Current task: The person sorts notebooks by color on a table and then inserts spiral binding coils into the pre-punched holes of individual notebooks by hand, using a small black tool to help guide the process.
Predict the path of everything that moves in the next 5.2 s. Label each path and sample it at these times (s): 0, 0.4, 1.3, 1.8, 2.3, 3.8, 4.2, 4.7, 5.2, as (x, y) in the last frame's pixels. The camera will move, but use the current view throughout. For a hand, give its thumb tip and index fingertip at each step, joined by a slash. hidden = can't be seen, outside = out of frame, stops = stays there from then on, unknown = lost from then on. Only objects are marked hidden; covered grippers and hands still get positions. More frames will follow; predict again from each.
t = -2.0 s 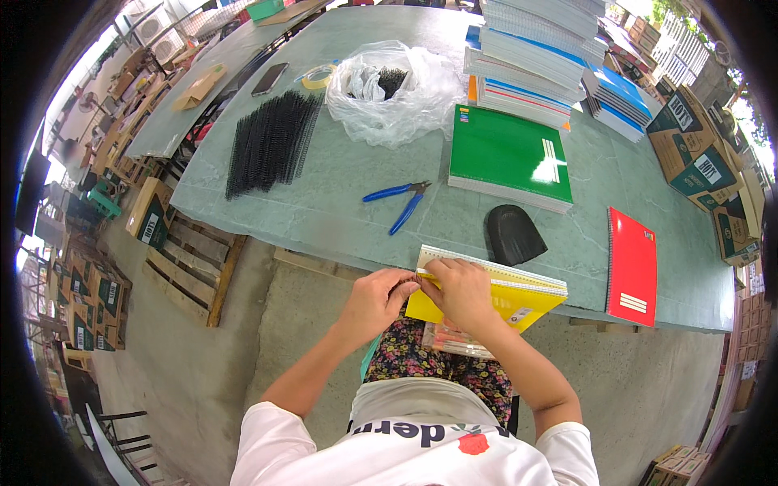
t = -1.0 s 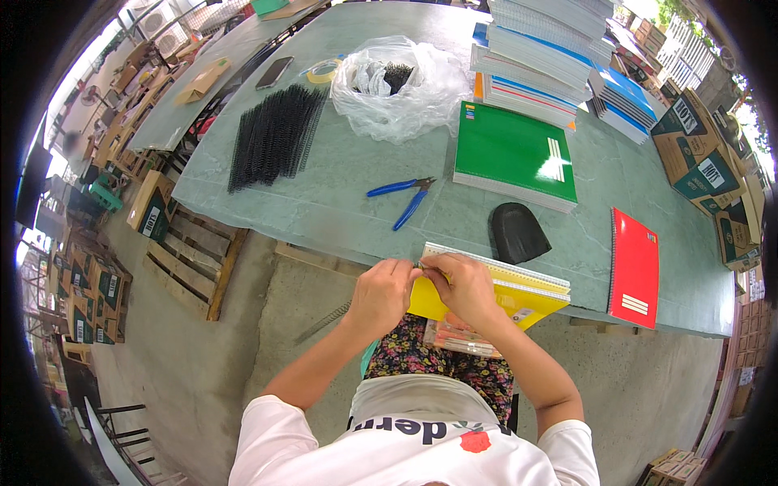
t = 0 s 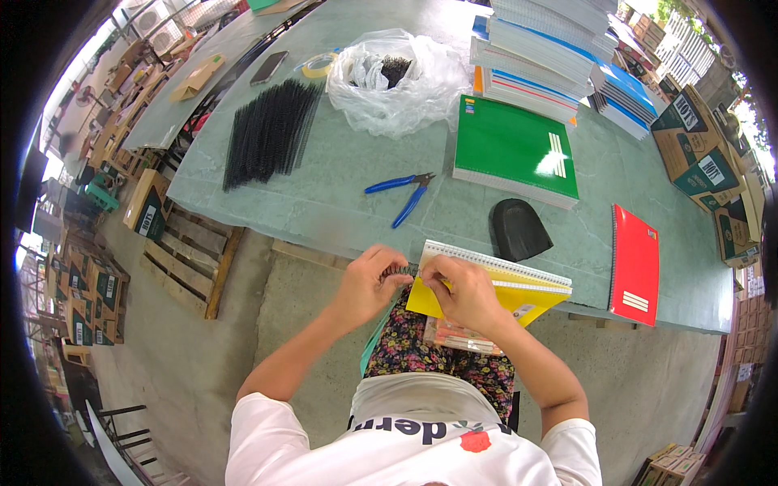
yellow notebook: (501, 296) (502, 297) (502, 295) (502, 297) (503, 300) (477, 292) (479, 288) (480, 289) (464, 301)
black curved rubber tool: (519, 230) (519, 230) (519, 230) (519, 230) (525, 207) (441, 295) (431, 296) (444, 323) (434, 356)
black spiral coil: (394, 271) (410, 267) (330, 269) (394, 263) (391, 263) (383, 240) (389, 239) (389, 239) (389, 264)
left hand: (408, 273)/(399, 272) (402, 282)/(394, 276) (404, 275)/(398, 260) (416, 260)/(407, 245) (492, 200)/(497, 162) (422, 284)/(438, 266) (421, 290)/(436, 272) (443, 312)/(461, 295) (430, 352)/(443, 336)
right hand: (429, 285)/(423, 271) (424, 278)/(429, 263) (427, 277)/(425, 262) (424, 272)/(430, 263) (433, 275)/(439, 266) (468, 300)/(473, 279) (399, 471)/(366, 464) unknown

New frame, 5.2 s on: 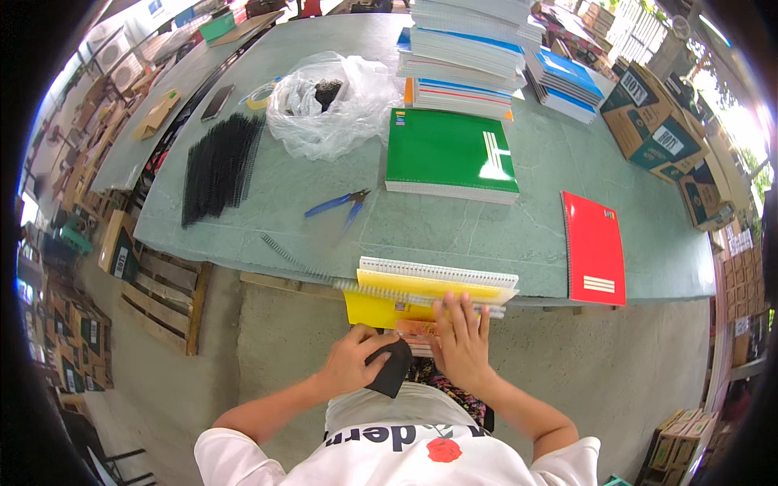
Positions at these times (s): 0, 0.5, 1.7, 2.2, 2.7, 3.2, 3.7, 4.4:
yellow notebook: (411, 309) (419, 300) (435, 304) (427, 308) (421, 310) stops
black curved rubber tool: (390, 366) (390, 337) (430, 285) (443, 217) stops
black spiral coil: (334, 282) (342, 267) (345, 264) (332, 277) (336, 301) (324, 303) (336, 291) (338, 283)
left hand: (386, 362)/(396, 345) (376, 302)/(392, 285) (392, 275)/(390, 259) (418, 286)/(418, 264) (412, 314)/(411, 298) (409, 314)/(411, 295) (409, 309)/(412, 291) (412, 303)/(415, 293)
right hand: (430, 340)/(440, 315) (478, 308)/(481, 299) (468, 310)/(468, 298) (439, 306)/(443, 296) (439, 310)/(439, 296) (436, 310)/(437, 297) (439, 312)/(434, 292) (439, 309)/(439, 297)

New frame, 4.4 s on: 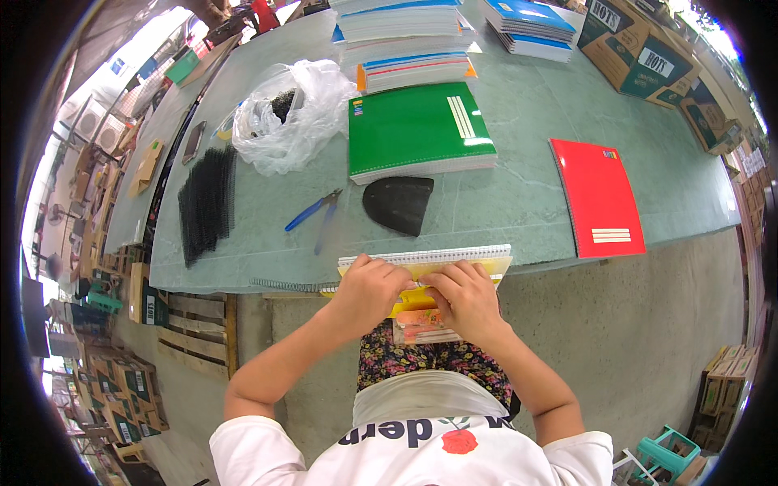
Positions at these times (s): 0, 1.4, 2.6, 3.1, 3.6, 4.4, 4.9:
yellow notebook: (411, 298) (455, 293) (406, 300) (402, 298) (412, 286) (415, 288) (419, 286)
black curved rubber tool: (399, 204) (425, 281) (396, 212) stops
blue-handled cutters: (321, 214) (321, 214) (321, 214) (318, 251) (316, 294) (319, 318) (284, 269)
black spiral coil: (331, 287) (360, 273) (414, 285) (386, 281) (388, 268) (394, 268) (414, 272)
left hand: (401, 294)/(402, 283) (411, 296)/(432, 273) (478, 300)/(485, 290) (361, 223)/(352, 200) (323, 308)/(326, 298) (326, 310)/(342, 310) (314, 284)/(312, 282)
right hand: (431, 295)/(427, 283) (476, 284)/(472, 271) (470, 298)/(464, 294) (474, 282)/(468, 268) (340, 277)/(335, 265) (341, 274)/(348, 265) (335, 300)/(334, 290)

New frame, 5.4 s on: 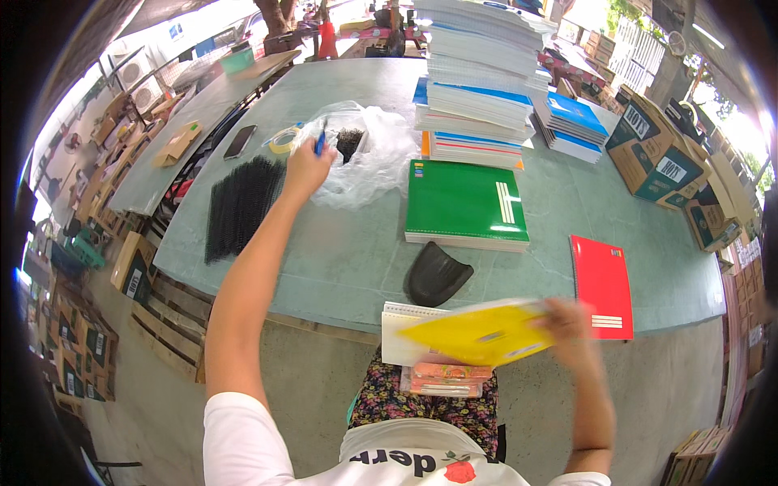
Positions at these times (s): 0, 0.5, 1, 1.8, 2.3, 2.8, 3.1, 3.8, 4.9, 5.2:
yellow notebook: (480, 333) (581, 309) (590, 304) (595, 285) stops
white notebook: (401, 338) (401, 338) (401, 338) (456, 331) (445, 337) (437, 338) (465, 334) (465, 340) stops
blue-handled cutters: (321, 141) (335, 254) stops
black spiral coil: (563, 307) (614, 292) (625, 296) stops
black spiral coil: hidden hidden hidden hidden hidden (346, 410) (346, 403) (344, 384) (316, 388) (355, 332)
left hand: (337, 157)/(322, 157) (331, 248)/(318, 230) (267, 236)/(255, 224) (254, 232)/(247, 227) (174, 197)/(178, 191) (381, 357)/(365, 315) (355, 351)/(340, 309) (368, 332)/(362, 313) (372, 340)/(370, 334) (373, 326)/(371, 325)
right hand: (542, 328)/(543, 312) (618, 312)/(628, 308) (617, 302)/(618, 307) (509, 328)/(520, 324) (515, 310)/(519, 302) (504, 309)/(513, 302) (396, 317)/(398, 302) (396, 323)/(392, 313) (385, 332)/(387, 326) (390, 331)/(389, 324)

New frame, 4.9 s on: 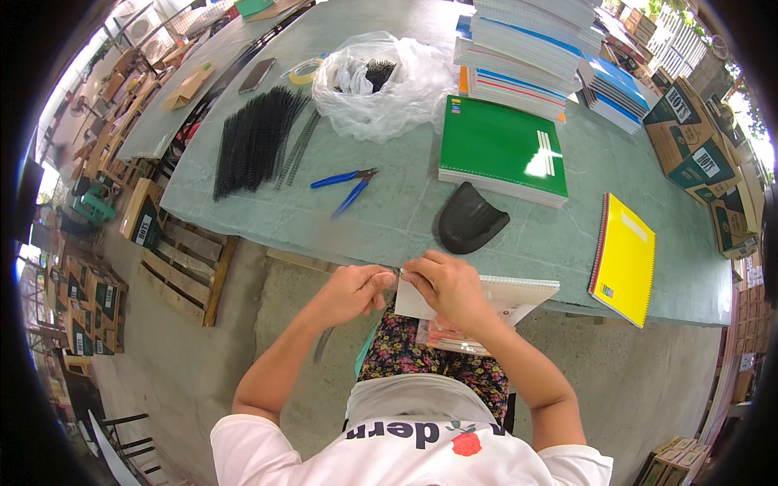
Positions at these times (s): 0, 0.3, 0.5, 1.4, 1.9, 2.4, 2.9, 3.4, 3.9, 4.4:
white notebook: (489, 299) (490, 300) (487, 300) (485, 300) (434, 289) (440, 298) (438, 298) (435, 297) (451, 296) (461, 301)
black curved rubber tool: (470, 219) (470, 219) (470, 219) (471, 219) (387, 288) (394, 285) (407, 288) (416, 280) (435, 266) (459, 288)
black spiral coil: (326, 338) (373, 276) (339, 342) (377, 267) (372, 250) (368, 256) (372, 252) (361, 251) (358, 242) (406, 254)
left hand: (391, 287)/(389, 280) (394, 271)/(391, 270) (396, 277)/(393, 282) (448, 206)/(443, 183) (375, 286)/(376, 253) (382, 289)/(402, 269) (395, 296)/(410, 279) (397, 282)/(419, 260) (426, 278)/(451, 262) (446, 284)/(470, 267)
right hand: (407, 279)/(409, 272) (413, 278)/(411, 270) (409, 283)/(409, 275) (407, 273)/(407, 265) (450, 272)/(457, 259) (468, 289)/(477, 287) (460, 288)/(468, 287) (461, 285)/(468, 281) (513, 301)/(516, 290) (514, 301)/(515, 289)

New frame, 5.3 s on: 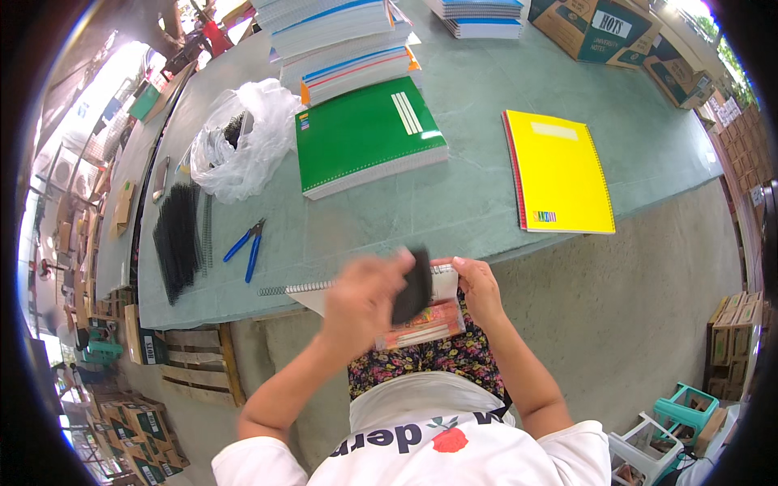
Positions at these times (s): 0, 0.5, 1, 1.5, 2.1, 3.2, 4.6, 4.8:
white notebook: (395, 294) (385, 295) (367, 300) (369, 301) (360, 297) (396, 289) (636, 86) (568, 184)
black curved rubber tool: (411, 286) (379, 237) (357, 237) stops
blue-handled cutters: (249, 245) (249, 245) (249, 245) (249, 245) (248, 240) (293, 329) (244, 239) (244, 241)
black spiral coil: (331, 284) (371, 275) (361, 281) (361, 280) (348, 269) (389, 263) (609, 87) (521, 176)
left hand: (389, 286)/(403, 262) (379, 230)/(375, 214) (432, 282)/(431, 271) (454, 289)/(454, 274) (266, 264)/(254, 226) (296, 315)/(322, 317) (247, 236)/(234, 231) (253, 247)/(241, 239)
right hand: (457, 255)/(431, 264) (433, 271)/(426, 265) (443, 286)/(446, 281) (450, 286)/(452, 283) (416, 261)/(416, 232) (313, 285)/(315, 276) (602, 120)/(612, 95) (523, 161)/(531, 151)

